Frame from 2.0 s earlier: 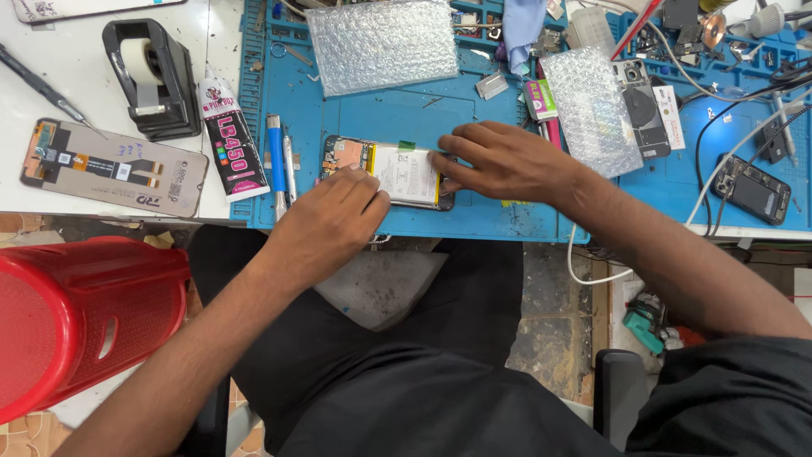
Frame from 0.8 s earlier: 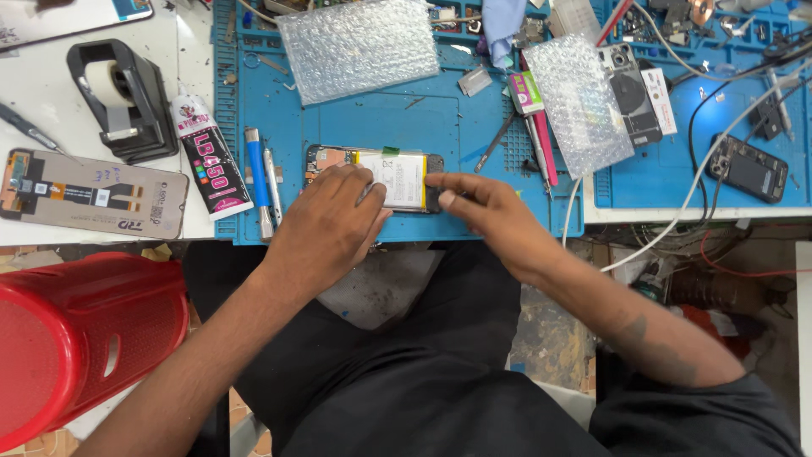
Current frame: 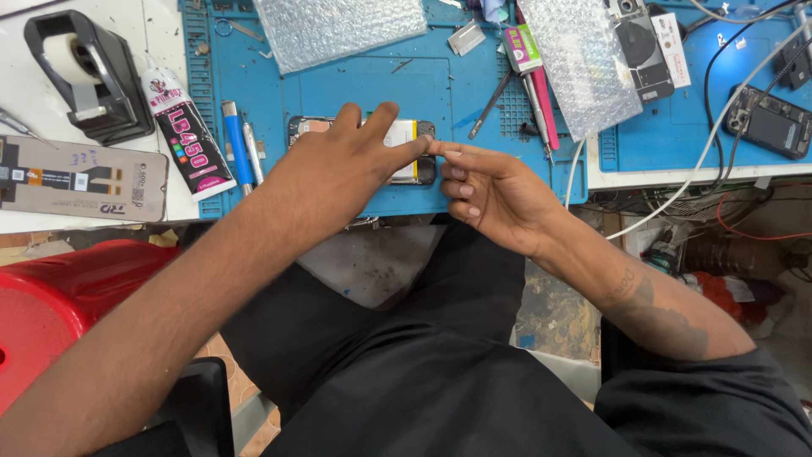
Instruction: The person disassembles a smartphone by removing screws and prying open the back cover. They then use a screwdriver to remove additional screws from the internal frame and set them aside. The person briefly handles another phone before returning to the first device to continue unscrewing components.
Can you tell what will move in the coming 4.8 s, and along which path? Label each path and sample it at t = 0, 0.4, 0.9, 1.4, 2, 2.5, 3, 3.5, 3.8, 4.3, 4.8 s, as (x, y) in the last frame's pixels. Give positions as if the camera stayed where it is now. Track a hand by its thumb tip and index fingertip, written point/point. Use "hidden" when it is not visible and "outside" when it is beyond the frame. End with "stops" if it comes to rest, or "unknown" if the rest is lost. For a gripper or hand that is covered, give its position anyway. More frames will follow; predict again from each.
black tweezers: (490, 105) (490, 105) (490, 105) (492, 122) (496, 160) (481, 162) (478, 165) (476, 166) (473, 180) (474, 189) (483, 170)
opened smartphone with white battery: (381, 146) (389, 152) (390, 150) (392, 153) (406, 160) stops
left hand: (369, 171)/(424, 132) (389, 190)/(424, 131) (387, 187)/(424, 132) (380, 178)/(413, 136) (378, 174)/(411, 129) (382, 176)/(411, 136) (379, 171)/(410, 133) (367, 172)/(413, 130) (363, 180)/(414, 127) (371, 170)/(415, 127) (367, 171)/(413, 128)
right hand: (455, 152)/(427, 149) (457, 161)/(420, 153) (488, 137)/(477, 121) (524, 108)/(503, 92) (481, 171)/(484, 158) (471, 171)/(472, 154) (468, 172)/(466, 159) (470, 170)/(469, 163) (469, 182)/(468, 177) (474, 189)/(475, 185) (478, 172)/(478, 164)

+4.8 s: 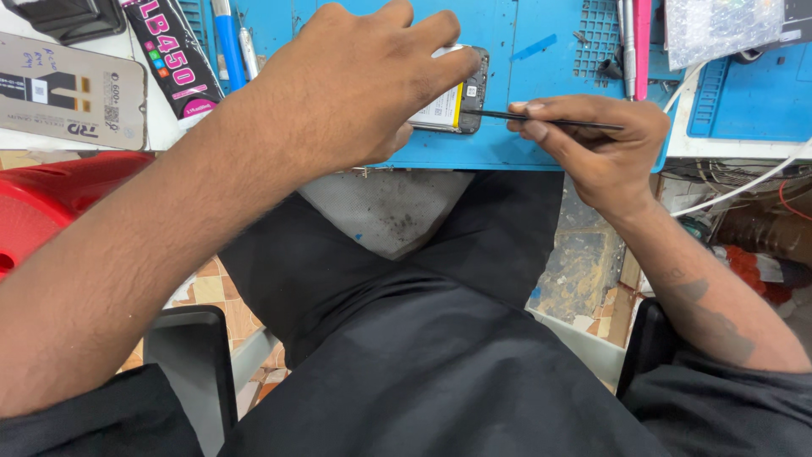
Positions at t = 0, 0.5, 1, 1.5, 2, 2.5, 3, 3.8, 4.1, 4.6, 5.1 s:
black tweezers: (542, 121) (536, 142) (551, 112) (522, 100) (526, 95) (534, 93) (535, 87) (521, 125) (508, 124) (535, 20) outside
opened smartphone with white battery: (444, 102) (438, 99) (418, 87) (417, 83) (426, 85) (427, 90) (419, 90) (420, 94) (420, 78) (395, 85) (396, 86)
left hand: (395, 108)/(462, 56) (389, 114)/(459, 52) (374, 122)/(403, 82) (404, 76)/(412, 14) (394, 81)/(409, 35) (395, 87)/(409, 50) (391, 91)/(410, 46) (388, 77)/(403, 32) (413, 85)/(405, 27) (420, 156)/(411, 89) (401, 138)/(390, 25)
right hand: (533, 122)/(536, 111) (508, 140)/(497, 124) (544, 113)/(544, 97) (518, 114)/(523, 90) (536, 117)/(531, 96) (532, 120)/(521, 97) (529, 114)/(517, 87) (530, 144)/(527, 125) (525, 146)/(518, 124) (556, 78)/(548, 34) (440, 139)/(435, 44)

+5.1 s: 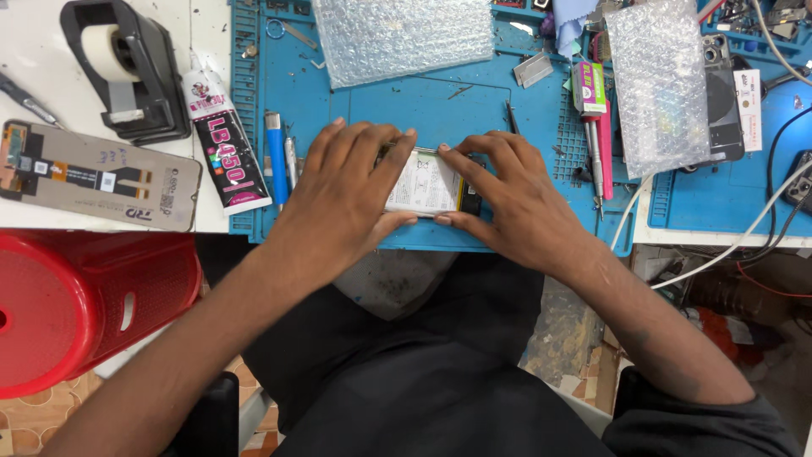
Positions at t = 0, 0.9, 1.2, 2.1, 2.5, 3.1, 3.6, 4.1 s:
left hand: (411, 224)/(407, 138) (407, 209)/(408, 159) (403, 200)/(407, 157) (400, 205)/(401, 154) (404, 203)/(402, 145) (403, 204)/(401, 146) (402, 205)/(401, 150) (477, 433)/(492, 367)
right hand: (443, 224)/(442, 151) (440, 217)/(451, 162) (439, 225)/(443, 171) (467, 262)/(459, 213) (432, 227)/(418, 156) (461, 219)/(460, 147) (452, 228)/(453, 166) (458, 224)/(455, 169)

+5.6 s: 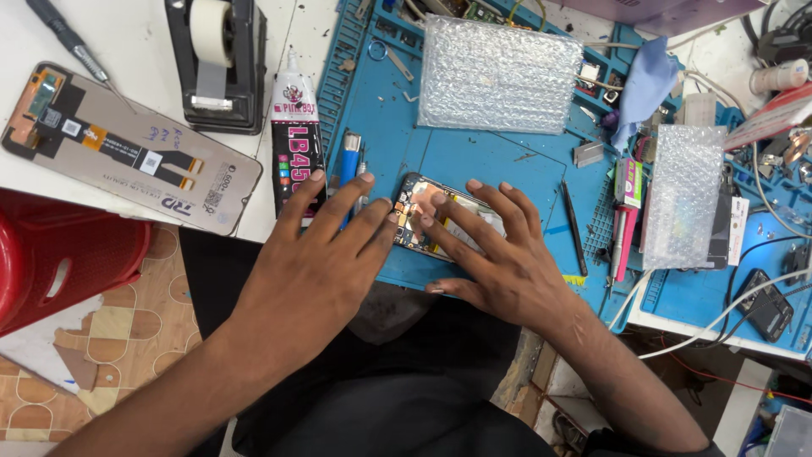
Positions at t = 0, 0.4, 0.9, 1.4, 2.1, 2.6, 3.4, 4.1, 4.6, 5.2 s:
opened smartphone with white battery: (450, 221) (445, 220) (445, 223) (443, 217) (445, 227) (445, 225) (433, 223) (416, 222) (443, 221) (445, 219)
left hand: (362, 263)/(382, 221) (362, 265)/(381, 223) (393, 257)/(385, 218) (391, 234)/(384, 209) (398, 251)/(393, 205) (395, 248)/(392, 215) (373, 229)/(380, 203) (381, 245)/(384, 216) (396, 240)/(386, 219) (382, 240)/(386, 223)
right hand: (428, 292)/(424, 224) (422, 289)/(410, 226) (430, 242)/(429, 184) (418, 247)/(435, 169) (445, 235)/(432, 188) (440, 229)/(433, 185) (404, 240)/(420, 173) (408, 235)/(422, 184) (423, 241)/(430, 176) (418, 243)/(428, 174)

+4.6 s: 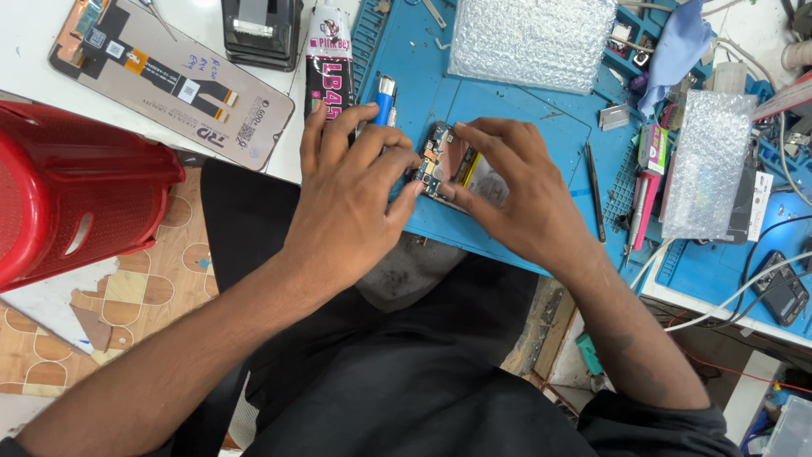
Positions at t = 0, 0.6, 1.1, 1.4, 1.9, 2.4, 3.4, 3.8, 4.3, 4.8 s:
opened smartphone with white battery: (467, 173) (470, 170) (466, 173) (463, 169) (475, 177) (477, 176) (470, 175) (468, 174) (492, 186) (492, 186)
left hand: (419, 190)/(410, 169) (406, 190)/(410, 173) (392, 199)/(405, 165) (410, 195)/(426, 155) (411, 212)/(428, 159) (426, 220)/(430, 168) (403, 193)/(415, 149) (381, 186)/(396, 166) (417, 205)/(437, 157) (419, 180)/(440, 139)
right hand: (446, 194)/(457, 126) (441, 195)/(455, 125) (444, 198)/(453, 132) (439, 207)/(448, 149) (424, 233)/(440, 160) (431, 237)/(441, 163) (440, 215)/(442, 166) (439, 209)/(442, 161) (460, 227)/(479, 173) outside

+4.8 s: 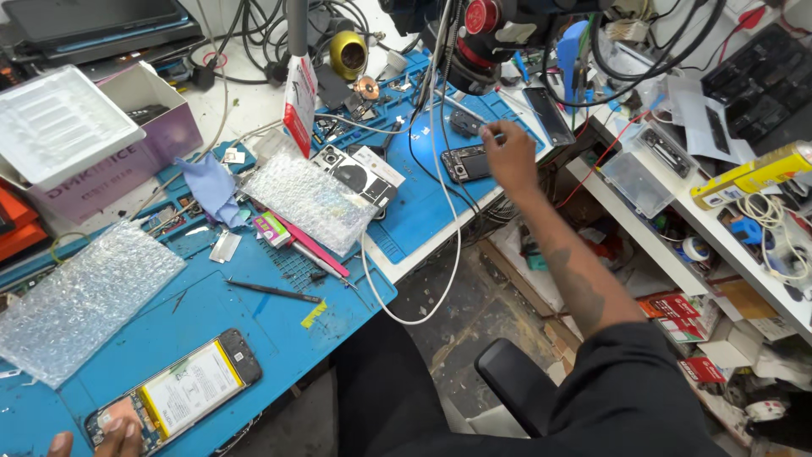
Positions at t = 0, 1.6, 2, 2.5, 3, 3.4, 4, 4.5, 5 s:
opened smartphone with white battery: (175, 394) (175, 394) (175, 394) (149, 419) (173, 400) (174, 396) (182, 392) (177, 398) (161, 396)
black plastic motherboard cover: hidden hidden (298, 287) (119, 436) (140, 424) (144, 420) (148, 415) (145, 419) (138, 423)
left hand: (178, 423)/(162, 381) (157, 448)/(147, 409) outside/(81, 420) outside/(78, 447) outside/(112, 446) outside/(110, 444) outside/(108, 423) outside/(113, 425) outside/(97, 427)
right hand: (473, 117)/(480, 120) (537, 217)/(541, 210) (314, 291)/(310, 284) (156, 411)/(130, 420) (203, 397)/(155, 411) (217, 452)/(157, 417) outside/(160, 419) (188, 419)/(139, 383) (180, 447)/(124, 399)

